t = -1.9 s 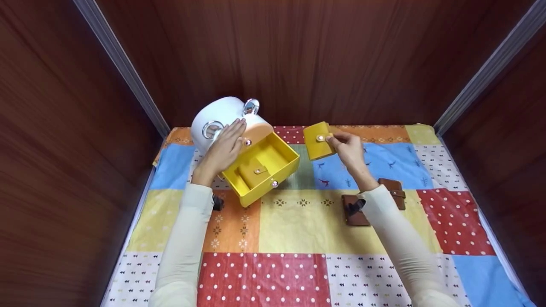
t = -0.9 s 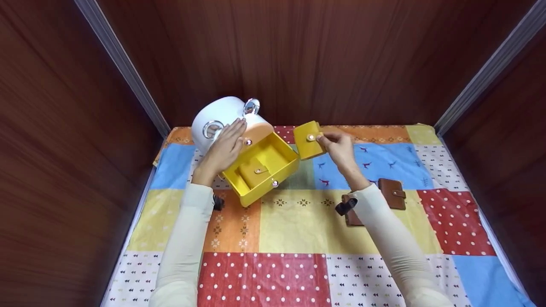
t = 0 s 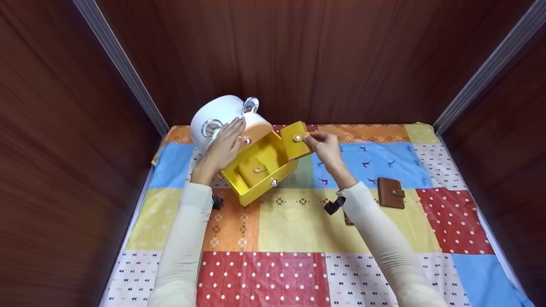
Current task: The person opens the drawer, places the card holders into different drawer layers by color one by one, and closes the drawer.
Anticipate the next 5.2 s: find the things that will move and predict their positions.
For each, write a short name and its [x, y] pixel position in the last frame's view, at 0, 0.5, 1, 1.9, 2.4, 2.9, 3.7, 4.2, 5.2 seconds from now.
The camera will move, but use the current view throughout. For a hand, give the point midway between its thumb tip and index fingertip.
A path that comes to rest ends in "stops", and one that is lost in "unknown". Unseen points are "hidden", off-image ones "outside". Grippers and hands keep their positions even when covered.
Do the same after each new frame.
yellow card holder: [296, 141] [289, 142] [281, 145] [272, 151] [270, 154] [269, 159] stops
right hand: [309, 133] [301, 134] [294, 137] [284, 143] [281, 147] [282, 149] [286, 147] [286, 149] [290, 159]

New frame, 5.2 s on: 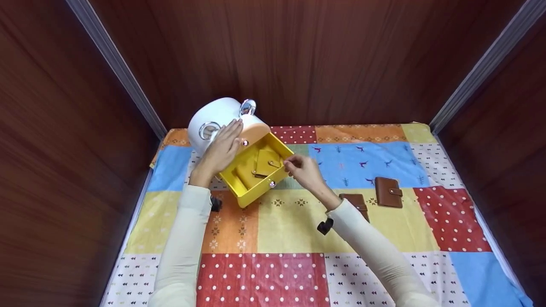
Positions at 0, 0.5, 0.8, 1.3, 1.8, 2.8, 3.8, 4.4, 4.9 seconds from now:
right hand: [288, 161] [287, 168] [285, 173] [278, 180] [275, 184] [276, 184] [274, 184] [269, 179] [269, 175]

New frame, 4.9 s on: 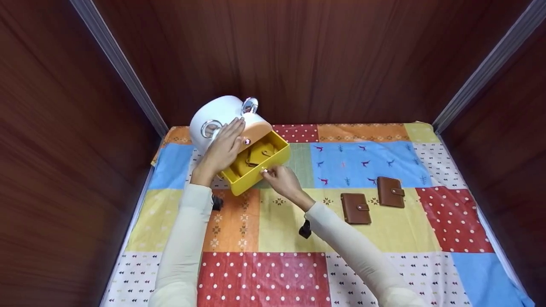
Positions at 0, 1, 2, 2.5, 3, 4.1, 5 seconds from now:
yellow drawer: [255, 164] [252, 161] [249, 158] stops
right hand: [270, 173] [264, 166] [258, 161] [255, 159] stops

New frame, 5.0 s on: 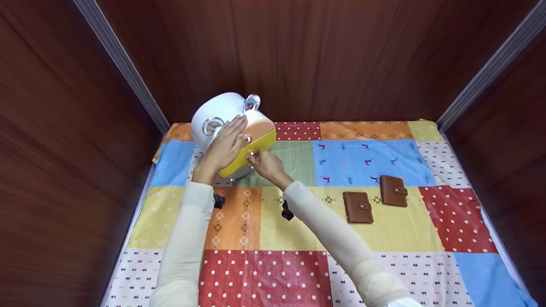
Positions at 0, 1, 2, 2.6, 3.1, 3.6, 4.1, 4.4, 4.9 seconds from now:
right hand: [254, 155] [263, 164] [260, 165] [260, 166] [258, 165] [258, 166] [258, 167] [259, 168] [261, 170]

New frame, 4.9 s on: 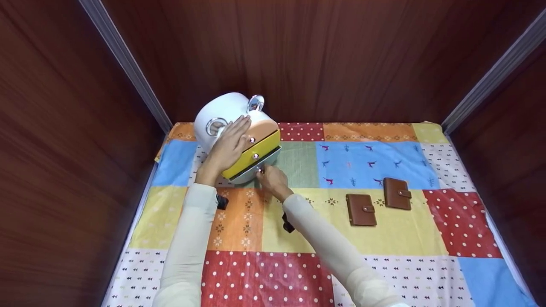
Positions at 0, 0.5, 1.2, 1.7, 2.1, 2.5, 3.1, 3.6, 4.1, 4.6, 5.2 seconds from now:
pale green drawer: [255, 167] [256, 168] [259, 170] [260, 171] [262, 173] [263, 174] [264, 175] stops
right hand: [264, 171] [267, 174] [271, 178] [274, 182] [276, 184] [277, 187] [281, 190] stops

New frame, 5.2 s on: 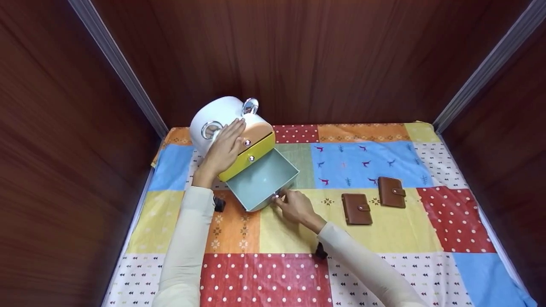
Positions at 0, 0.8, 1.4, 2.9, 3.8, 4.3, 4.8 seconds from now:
right hand: [279, 196] [296, 189] [312, 178] [358, 174] [371, 180] [372, 187] [371, 193]

